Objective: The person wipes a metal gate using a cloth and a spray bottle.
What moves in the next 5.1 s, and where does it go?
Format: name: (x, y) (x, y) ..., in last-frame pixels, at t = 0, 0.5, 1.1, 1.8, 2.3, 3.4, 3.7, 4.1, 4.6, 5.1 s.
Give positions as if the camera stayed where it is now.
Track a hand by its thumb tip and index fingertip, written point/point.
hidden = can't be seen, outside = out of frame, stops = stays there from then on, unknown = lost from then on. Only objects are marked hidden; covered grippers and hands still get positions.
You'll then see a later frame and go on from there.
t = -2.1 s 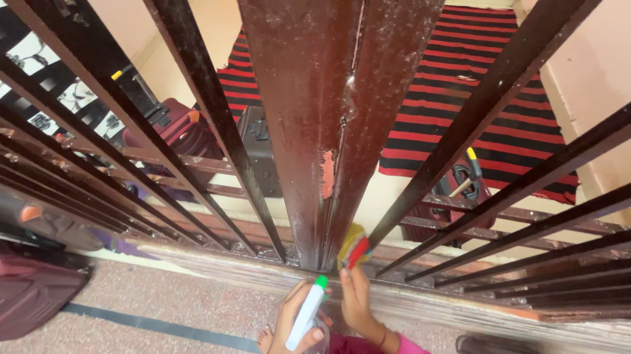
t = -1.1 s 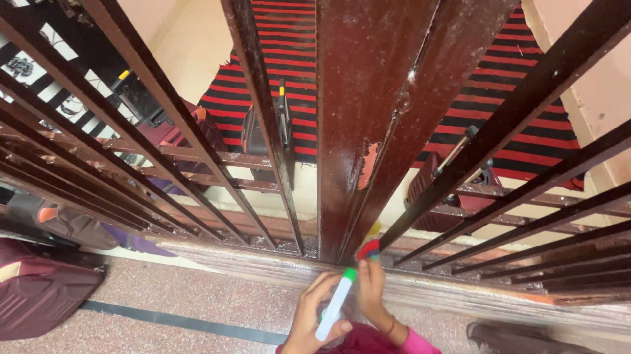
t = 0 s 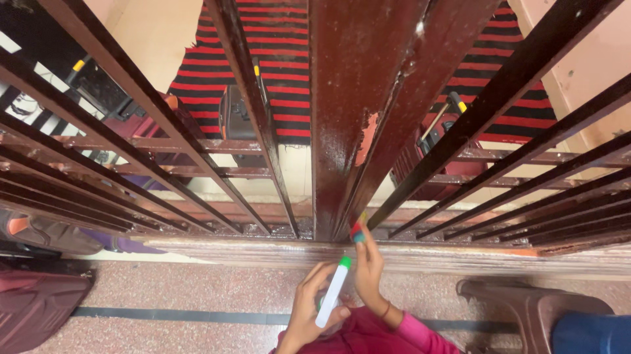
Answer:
spray bottle with white and green nozzle: (330, 300) (330, 301) (334, 278) (317, 291) (320, 292) (336, 293) (336, 296) (340, 288) (336, 287) (347, 284)
multicolored cloth: (359, 230) (379, 216) (365, 288) (359, 237) (360, 239) (358, 234) (358, 226) (355, 234) (354, 235) (433, 292)
left hand: (350, 313)/(340, 267) (350, 312)/(340, 270) (354, 276)/(343, 257) (336, 291)/(327, 273) (338, 293)/(328, 274) (353, 298)/(341, 272) (355, 299)/(343, 274) (359, 292)/(351, 267) (355, 291)/(347, 267) (366, 290)/(356, 272)
right hand: (360, 242)/(362, 224) (363, 218)/(377, 204) (379, 281)/(370, 271) (342, 248)/(353, 222) (346, 257)/(354, 236) (328, 247)/(336, 228) (332, 241)/(349, 222) (351, 252)/(354, 234) (355, 253)/(353, 240) (459, 288)/(451, 281)

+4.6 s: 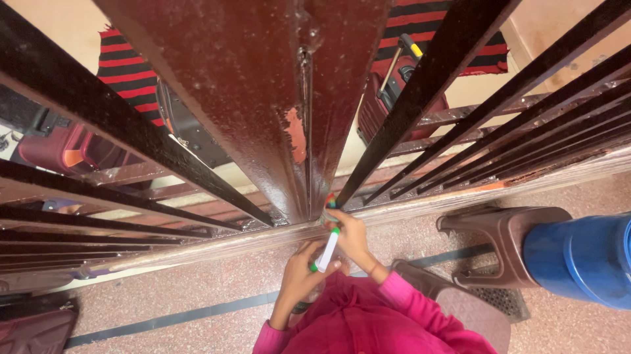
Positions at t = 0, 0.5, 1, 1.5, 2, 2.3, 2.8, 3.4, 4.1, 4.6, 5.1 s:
spray bottle with white and green nozzle: (320, 265) (331, 257) (330, 243) (326, 251) (337, 255) (355, 250) (366, 239) (404, 224) (357, 249) (337, 252) (334, 253)
multicolored cloth: (329, 206) (415, 240) (365, 192) (395, 201) (342, 201) (383, 207) (444, 195) (440, 192) (368, 199) (438, 200) (354, 195)
left hand: (339, 265)/(327, 242) (351, 259)/(338, 242) (350, 243)/(340, 230) (343, 250)/(331, 239) (355, 256)/(344, 237) (374, 253)/(364, 235) (385, 243)/(369, 230) (422, 232)/(401, 217) (376, 252)/(365, 232) (356, 251)/(341, 233) (353, 252)/(340, 234)
right hand: (333, 224)/(329, 211) (438, 231)/(429, 226) (342, 230)/(344, 216) (386, 218)/(400, 206) (337, 229)/(340, 217) (393, 219)/(389, 206) (437, 207)/(452, 189) (436, 210)/(448, 190) (357, 230)/(364, 216) (445, 217)/(442, 198) (348, 226)/(348, 220)

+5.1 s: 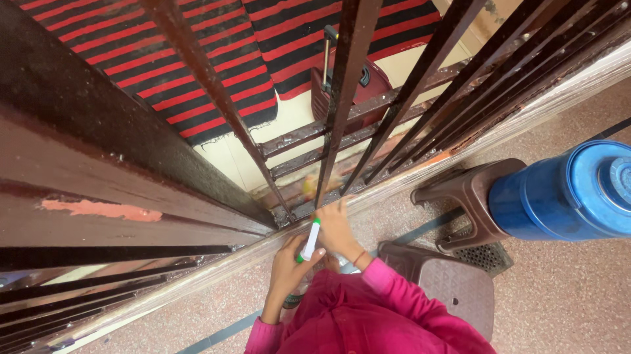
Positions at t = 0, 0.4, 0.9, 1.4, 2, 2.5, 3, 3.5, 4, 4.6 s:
multicolored cloth: (317, 192) (380, 184) (345, 182) (361, 190) (358, 200) (382, 226) (317, 184) (388, 179) (400, 161) (304, 191)
right hand: (318, 224)/(316, 218) (393, 197)/(381, 186) (342, 205)/(350, 189) (379, 196)/(368, 188) (362, 212)/(366, 189) (396, 224)/(388, 216) (315, 222)/(317, 215) (383, 184)/(389, 188) (393, 176)/(393, 171) (309, 222)/(312, 214)

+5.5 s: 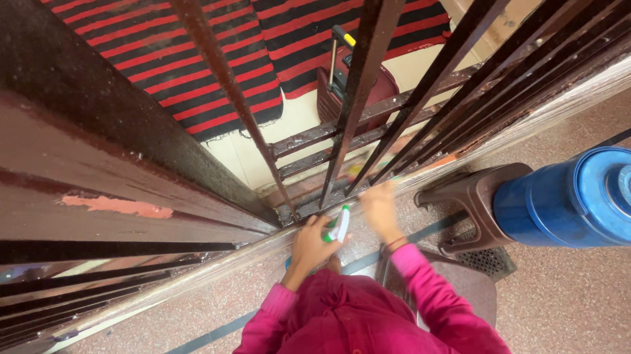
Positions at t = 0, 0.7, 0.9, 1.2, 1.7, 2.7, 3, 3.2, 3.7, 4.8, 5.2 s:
spray bottle with white and green nozzle: (333, 236) (318, 259) (318, 260) (321, 262) (317, 261) (295, 257) (298, 256) (303, 258) (303, 259) (347, 221) (340, 231)
multicolored cloth: (361, 182) (386, 179) (380, 183) (314, 221) (370, 195) (322, 218) (335, 207) (387, 191) (311, 210) (373, 196) (385, 190)
left hand: (350, 240)/(332, 225) (334, 259)/(318, 239) (335, 259)/(319, 239) (337, 260)/(321, 240) (334, 259)/(317, 239) (310, 245)/(302, 239) (315, 248)/(302, 236) (320, 253)/(306, 240) (321, 253)/(307, 238) (365, 220)/(350, 205) (358, 231)/(341, 215)
right hand: (361, 198)/(363, 199) (400, 183)/(395, 171) (380, 194)/(389, 185) (318, 232)/(313, 210) (387, 192)/(387, 188) (346, 206)/(320, 206) (356, 198)/(340, 196) (400, 188)/(388, 177) (326, 210)/(314, 209) (387, 194)/(373, 186) (400, 191)/(393, 181)

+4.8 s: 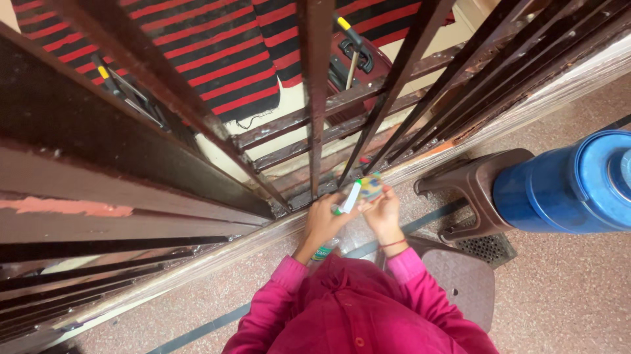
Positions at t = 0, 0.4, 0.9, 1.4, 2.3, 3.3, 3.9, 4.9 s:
spray bottle with white and green nozzle: (341, 211) (335, 221) (329, 234) (332, 235) (378, 193) (314, 246) (327, 256) (318, 254)
multicolored cloth: (370, 186) (382, 180) (404, 169) (356, 184) (408, 173) (426, 149) (430, 158) (426, 160)
left hand: (359, 210)/(345, 195) (352, 222)/(336, 205) (345, 233)/(330, 216) (348, 234)/(333, 216) (396, 195)/(379, 181) (333, 239)/(317, 222) (346, 254)/(329, 233) (336, 250)/(321, 229)
right hand: (383, 184)/(370, 177) (396, 181)/(390, 171) (421, 171)/(414, 158) (373, 187)/(361, 178) (422, 176)/(410, 164) (409, 168)/(421, 141) (418, 172)/(430, 149) (415, 177)/(426, 158)

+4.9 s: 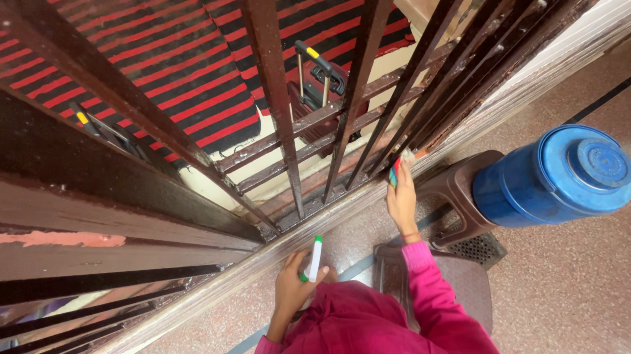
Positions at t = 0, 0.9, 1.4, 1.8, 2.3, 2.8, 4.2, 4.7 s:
spray bottle with white and green nozzle: (309, 275) (312, 274) (313, 273) (318, 275) (314, 276) (317, 278) (323, 280) (314, 278)
multicolored cloth: (399, 168) (377, 164) (385, 167) (379, 184) (377, 180) (373, 178) (359, 174) (349, 220)
left hand: (326, 269)/(309, 250) (328, 270)/(313, 252) (328, 270)/(311, 252) (333, 271)/(315, 252) (329, 271)/(311, 253) (332, 274)/(313, 255) (338, 278)/(319, 259) (329, 273)/(310, 256)
right hand: (392, 185)/(400, 166) (372, 181)/(373, 174) (376, 183)/(379, 177) (374, 199)/(375, 185) (364, 198)/(367, 177) (360, 197)/(358, 187) (346, 188)/(348, 178) (379, 208)/(364, 202)

